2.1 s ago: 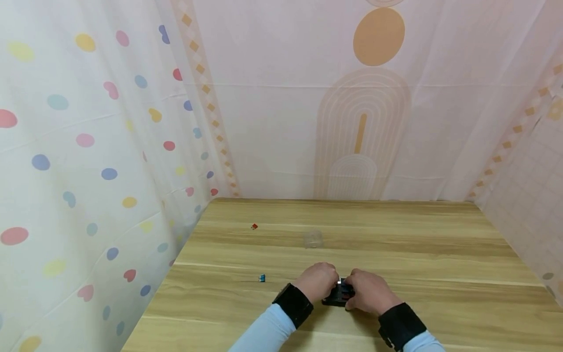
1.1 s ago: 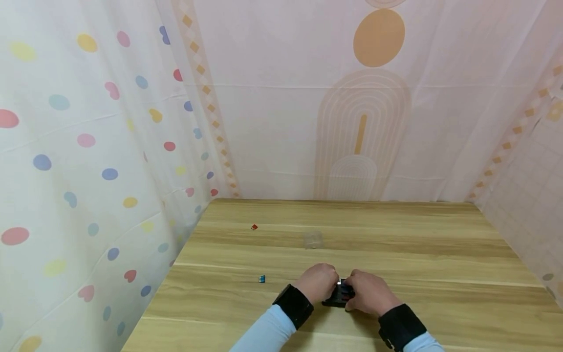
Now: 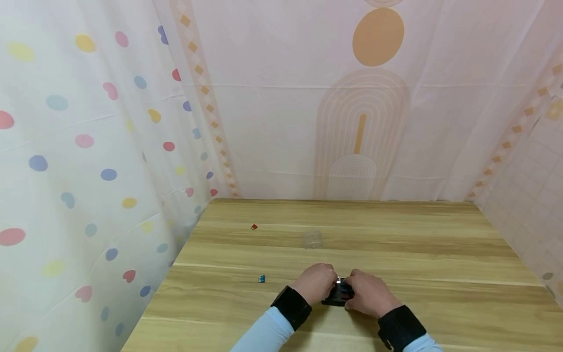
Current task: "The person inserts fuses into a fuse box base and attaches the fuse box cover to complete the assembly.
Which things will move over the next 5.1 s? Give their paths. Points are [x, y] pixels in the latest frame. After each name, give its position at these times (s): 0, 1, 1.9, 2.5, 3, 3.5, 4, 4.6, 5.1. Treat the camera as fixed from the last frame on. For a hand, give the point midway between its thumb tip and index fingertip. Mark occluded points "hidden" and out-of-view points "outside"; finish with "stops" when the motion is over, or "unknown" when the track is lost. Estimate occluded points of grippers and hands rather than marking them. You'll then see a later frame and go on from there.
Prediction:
left hand: [319, 285] [302, 271] [272, 266] [258, 268] [253, 276] stops
right hand: [332, 296] [332, 289] [334, 286] [337, 284] stops

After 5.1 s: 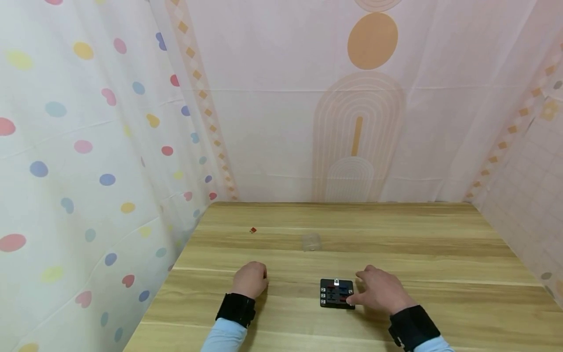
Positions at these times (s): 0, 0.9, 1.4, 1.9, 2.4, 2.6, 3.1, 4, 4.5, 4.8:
small blue blade fuse: hidden hidden hidden hidden hidden hidden hidden [274, 271] [284, 269] [290, 269]
left hand: [254, 279] [254, 278] [254, 278] [254, 277] [253, 277] [253, 277] [254, 276] [259, 274] [269, 270] [274, 271]

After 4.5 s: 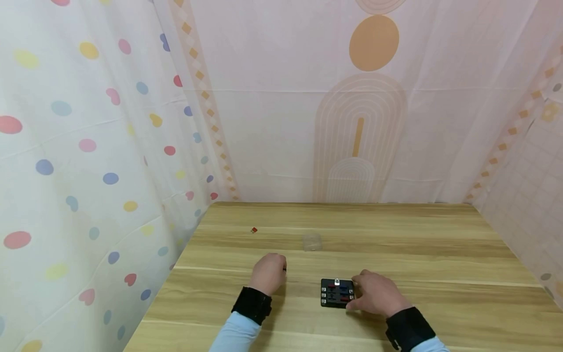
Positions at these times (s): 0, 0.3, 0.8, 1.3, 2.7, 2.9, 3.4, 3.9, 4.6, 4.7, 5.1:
small blue blade fuse: [285, 269] [291, 269] [303, 269] [317, 273] hidden hidden hidden hidden hidden hidden hidden
left hand: [270, 270] [276, 271] [289, 269] [302, 274] [320, 290] stops

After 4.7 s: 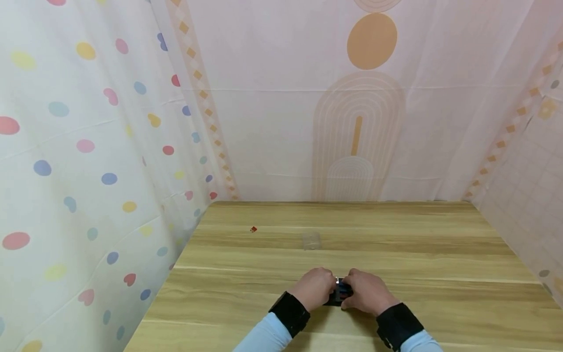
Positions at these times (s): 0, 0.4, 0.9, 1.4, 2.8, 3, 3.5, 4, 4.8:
left hand: [317, 290] [318, 290] [318, 290] [318, 288] [318, 289] [317, 288] [311, 284] [296, 270] [273, 256]

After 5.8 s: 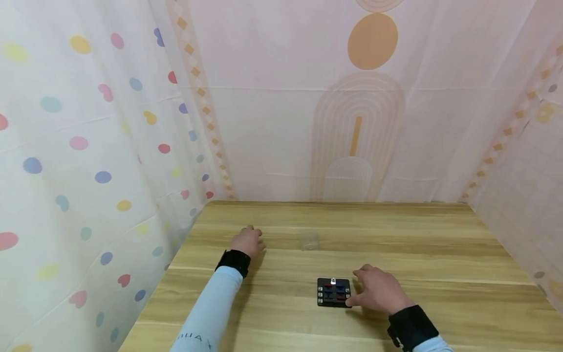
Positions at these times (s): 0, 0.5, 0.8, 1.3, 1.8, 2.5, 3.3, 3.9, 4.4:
left hand: [251, 239] [245, 233] [244, 233] [243, 230] [241, 236] stops

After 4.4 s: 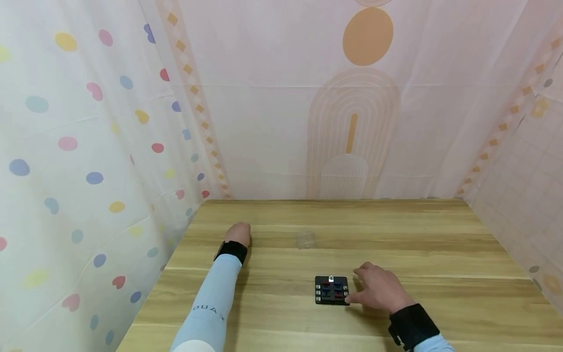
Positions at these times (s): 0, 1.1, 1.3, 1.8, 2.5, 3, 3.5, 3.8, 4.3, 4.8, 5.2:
small red blade fuse: hidden hidden hidden [265, 240] [274, 243] [281, 248] [291, 254] [299, 260] [310, 268] [321, 280] hidden
left hand: [234, 234] [237, 237] [241, 238] [252, 241] [262, 244] [270, 248] [280, 255] [288, 259] [297, 268] [309, 280] [314, 288]

